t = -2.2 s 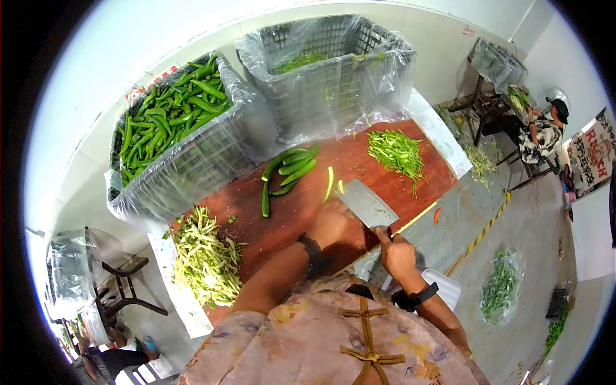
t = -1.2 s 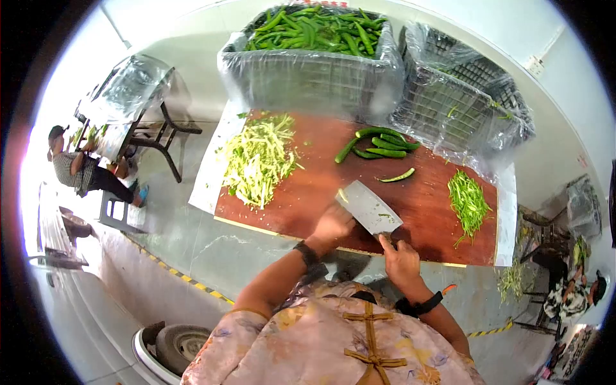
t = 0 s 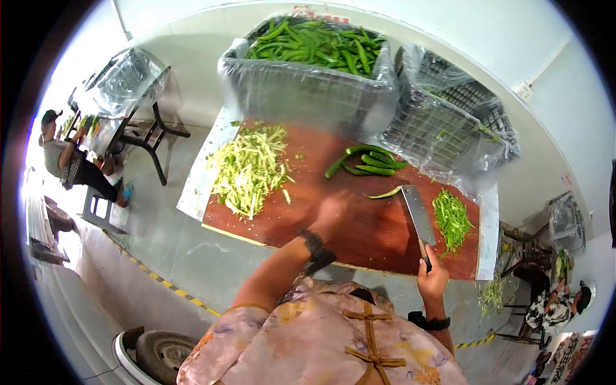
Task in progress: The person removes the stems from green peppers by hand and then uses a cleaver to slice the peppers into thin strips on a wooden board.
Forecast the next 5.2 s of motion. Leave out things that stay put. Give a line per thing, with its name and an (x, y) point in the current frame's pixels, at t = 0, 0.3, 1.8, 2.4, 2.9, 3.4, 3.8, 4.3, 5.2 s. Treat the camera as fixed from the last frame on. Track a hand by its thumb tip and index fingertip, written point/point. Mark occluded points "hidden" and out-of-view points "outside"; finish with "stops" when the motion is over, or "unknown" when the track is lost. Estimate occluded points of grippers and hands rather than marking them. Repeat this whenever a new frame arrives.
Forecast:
steel cleaver: (419, 218) (434, 229) (346, 221) (341, 223) (335, 219) (329, 212) (333, 215) (330, 214) (312, 206)
thin green pepper half: (373, 208) (392, 202) stops
curved green pepper half: (386, 194) (386, 194) (311, 202) (300, 203) (294, 205) (296, 205) (298, 208) (297, 207) (305, 222)
left hand: (351, 205)/(354, 198) (373, 199)/(377, 191) (311, 228)/(311, 223) (313, 232)/(311, 228) (312, 233)/(311, 227) (312, 232)/(313, 226) (316, 237)/(317, 231) (318, 239)/(317, 228) (318, 237)/(316, 226)
right hand: (422, 258)/(427, 244) (437, 271)/(443, 256) (372, 254)/(365, 241) (366, 257)/(358, 244) (359, 253)/(351, 239) (354, 246)/(345, 233) (360, 247)/(351, 233) (363, 244)/(350, 234) (340, 234)/(331, 221)

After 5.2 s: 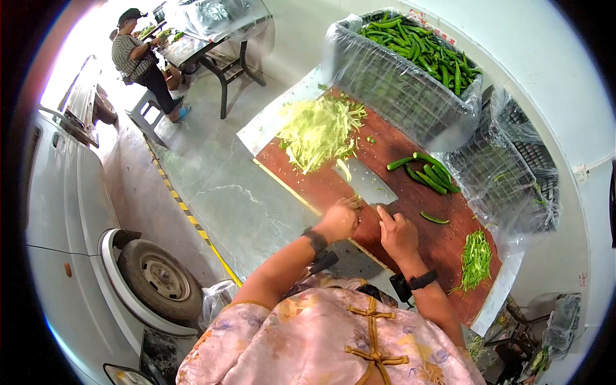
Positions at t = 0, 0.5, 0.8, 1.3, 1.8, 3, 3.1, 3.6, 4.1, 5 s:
steel cleaver: (369, 185) (379, 197) (386, 208) (384, 212) (378, 212) (370, 199) (368, 197) (360, 175) (371, 189) (429, 261)
curved green pepper half: (355, 197) (358, 201) (358, 201) (352, 191) (349, 193) (344, 193) (345, 194) (347, 191) (380, 202) (431, 219)
left hand: (359, 216)/(361, 206) (353, 189)/(358, 180) (345, 190)/(350, 184) (345, 197)/(343, 189) (341, 202)/(343, 196) (345, 207)/(343, 205) (345, 206)/(343, 203) (345, 205)/(345, 202) (354, 204)/(352, 201) (405, 170)/(408, 164)
right hand: (382, 222)/(380, 206) (393, 235)/(396, 219) (396, 248)/(399, 233) (395, 251)/(399, 236) (389, 252)/(390, 235) (379, 240)/(378, 224) (378, 237)/(376, 222) (373, 216)/(371, 199) (384, 226)/(383, 210) (429, 284)/(437, 272)

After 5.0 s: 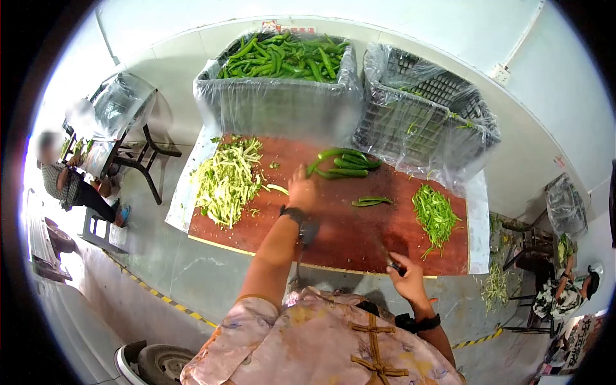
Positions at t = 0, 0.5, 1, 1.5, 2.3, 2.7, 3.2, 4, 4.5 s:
steel cleaver: (377, 245) (348, 222) (340, 221) (324, 234) (313, 242) (315, 242) (310, 251) stops
long green pepper: (313, 167) (290, 204) (287, 229) (281, 238) stops
left hand: (313, 176)/(313, 169) (299, 219)/(303, 204) (293, 231)/(291, 222) (288, 240)/(287, 232) (287, 244)/(282, 226) (284, 247)/(285, 227) stops
right hand: (390, 266)/(393, 251) (368, 252)/(368, 246) (360, 248)/(360, 249) (345, 258)/(343, 264) (331, 269)/(330, 276) (329, 271)/(326, 279) (323, 278)/(321, 288) (317, 277)/(316, 285) (317, 281)/(315, 287)

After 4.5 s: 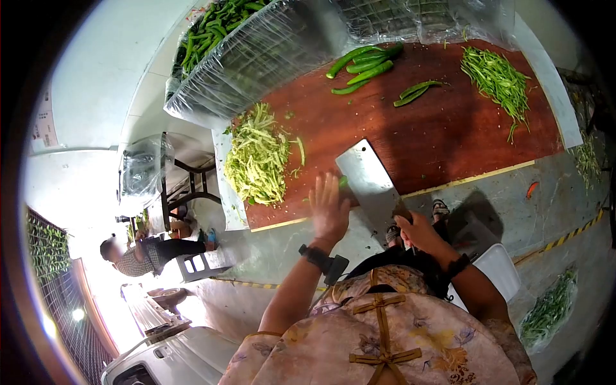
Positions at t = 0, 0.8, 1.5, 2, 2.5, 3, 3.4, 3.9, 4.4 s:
steel cleaver: (370, 185) (352, 185) (338, 188) (337, 195) (314, 187) (352, 154) (369, 159) (360, 174) (357, 179)
long green pepper: (337, 185) (333, 188) hidden hidden (337, 184) (326, 192) (326, 192) (316, 182) (317, 181)
dark green pepper half: hidden hidden hidden hidden (347, 194) (300, 145) (296, 153) stops
left hand: (345, 199)/(334, 175) (337, 204)/(319, 180) unknown
right hand: (396, 217)/(397, 225) (378, 218)/(380, 224) (362, 221)/(366, 225) (362, 227)/(367, 231) (342, 218)/(347, 224) (382, 187)/(386, 191) (419, 199)/(414, 172) (417, 209)/(396, 189) (416, 213)/(394, 197)

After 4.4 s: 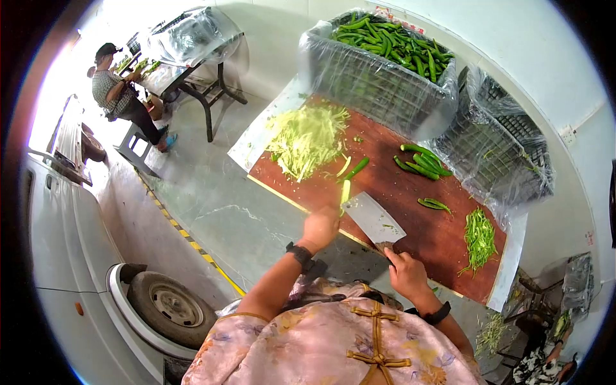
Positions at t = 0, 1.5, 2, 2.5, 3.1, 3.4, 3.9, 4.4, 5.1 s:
steel cleaver: (375, 219) (375, 219) (368, 211) (359, 204) (352, 196) (353, 185) (359, 203) (354, 202) (355, 200)
long green pepper: (345, 196) (338, 192) (332, 189) (331, 188) (328, 186) (333, 194) (327, 187) stops
right hand: (391, 267)/(388, 248) (390, 260)/(386, 243) (390, 251)/(382, 235) (381, 242)/(374, 227) (374, 237)/(366, 221) (372, 222)/(366, 207) (381, 242)/(374, 227) (375, 241)/(367, 226) (377, 239)/(370, 224)

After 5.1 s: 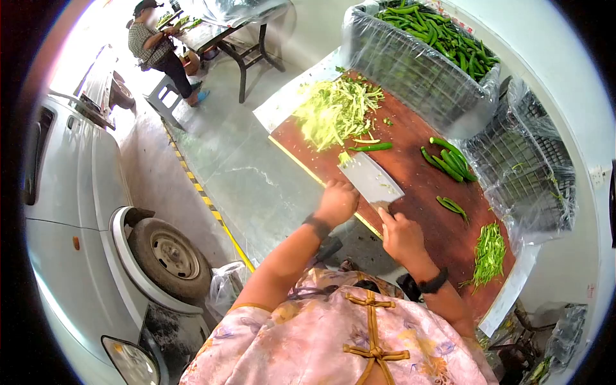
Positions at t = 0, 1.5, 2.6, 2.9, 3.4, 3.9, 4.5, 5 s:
steel cleaver: (372, 180) (393, 201) (378, 198) (374, 193) (370, 187) (363, 175) (352, 152) (404, 194)
long green pepper: (345, 160) (357, 176) (353, 169) (350, 166) (348, 165) (353, 188) (354, 180) (351, 169)
left hand: (356, 197)/(354, 197) (357, 201)/(358, 199) (355, 203)/(353, 199) (357, 201)/(352, 199) (356, 201)/(351, 198) (357, 199)/(352, 195) (354, 201)/(354, 191) (363, 190)/(359, 184)
right hand: (386, 225)/(382, 208) (405, 249)/(406, 232) (389, 243)/(389, 227) (386, 239)/(384, 222) (384, 235)/(383, 220) (377, 217)/(376, 201) (367, 193)/(365, 177) (410, 240)/(412, 226)

